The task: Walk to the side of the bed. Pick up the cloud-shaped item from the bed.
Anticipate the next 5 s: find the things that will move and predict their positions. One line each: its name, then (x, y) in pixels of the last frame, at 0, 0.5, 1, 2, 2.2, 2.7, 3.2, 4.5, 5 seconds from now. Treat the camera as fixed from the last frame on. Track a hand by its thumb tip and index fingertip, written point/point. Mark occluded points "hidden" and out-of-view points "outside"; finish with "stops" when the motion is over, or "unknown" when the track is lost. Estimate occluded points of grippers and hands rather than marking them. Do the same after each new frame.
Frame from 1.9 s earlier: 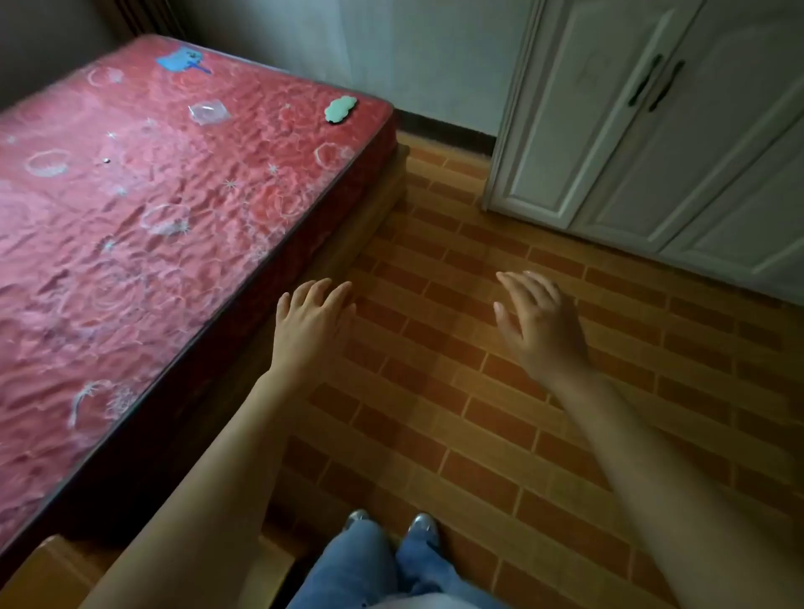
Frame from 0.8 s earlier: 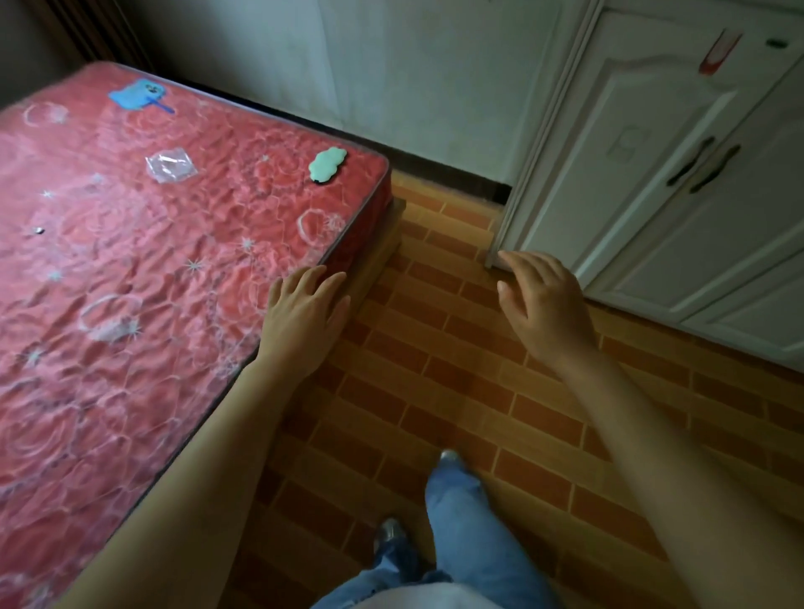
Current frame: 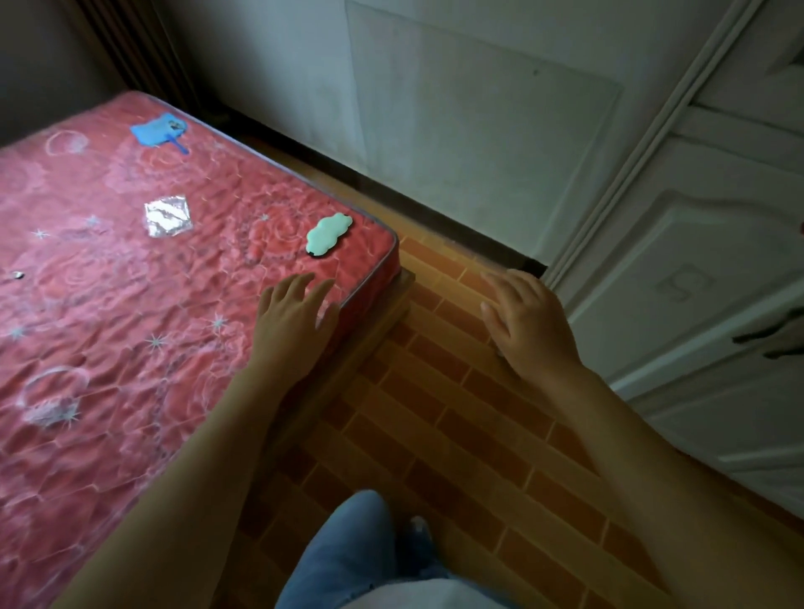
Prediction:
mint green cloud-shaped eye mask with black strap: (329, 234) (329, 234) (329, 234) (329, 234) (329, 234) (329, 234) (329, 234) (332, 208) (311, 99)
left hand: (333, 305)/(329, 279) (329, 200)/(325, 182) (309, 151)/(303, 134) (280, 172)/(263, 169) (291, 198)/(275, 196) (313, 253)/(298, 250) (322, 271)/(297, 262) (304, 255)/(287, 252) (267, 132)/(273, 140)
right hand: (484, 303)/(487, 276) (434, 181)/(437, 169) (391, 129)/(394, 119) (334, 149)/(329, 138) (340, 184)/(334, 173) (352, 225)/(349, 217) (347, 231)/(350, 225) (342, 203)/(337, 197) (334, 97)/(330, 89)

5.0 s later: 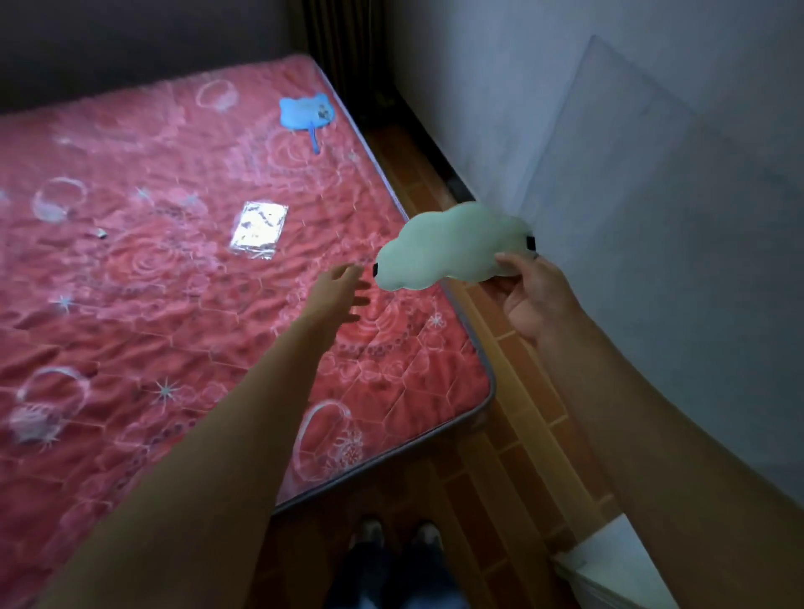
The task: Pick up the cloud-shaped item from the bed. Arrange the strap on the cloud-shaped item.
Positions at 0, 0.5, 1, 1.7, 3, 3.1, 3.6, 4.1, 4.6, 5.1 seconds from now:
mint green cloud-shaped eye mask with black strap: (454, 246) (487, 195) (472, 185) (521, 179) (533, 179) (534, 175) (547, 166) (471, 171) (195, 247) outside
left hand: (362, 266)/(370, 271) (380, 196)/(378, 186) (412, 202)/(407, 190) (426, 198)/(419, 192) (378, 234)/(402, 198) (398, 164)/(415, 198) (328, 173)/(324, 183) (309, 204)/(301, 224) (49, 312)/(91, 293) outside
right hand: (492, 259)/(493, 243) (559, 220)/(562, 190) (531, 167)/(504, 180) (512, 174)/(512, 176) (526, 170)/(521, 173) (524, 164)/(517, 168) (542, 154)/(529, 163) (481, 160)/(461, 152) (193, 256)/(184, 253) outside

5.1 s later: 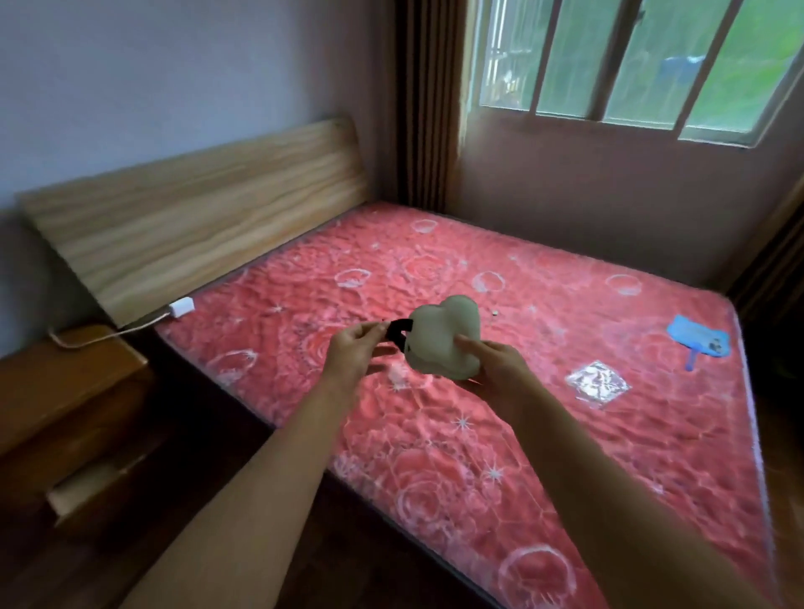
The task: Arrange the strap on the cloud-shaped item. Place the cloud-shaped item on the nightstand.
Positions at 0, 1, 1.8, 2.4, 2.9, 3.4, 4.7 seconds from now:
mint green cloud-shaped eye mask with black strap: (443, 338) (119, 416) (17, 325) outside outside (28, 378) (34, 377)
left hand: (387, 323)/(392, 329) (7, 457)/(8, 457) outside outside outside outside outside
right hand: (454, 340)/(451, 347) (134, 414)/(137, 417) (31, 321)/(42, 327) outside outside (33, 371)/(49, 368) (52, 360)/(49, 356)

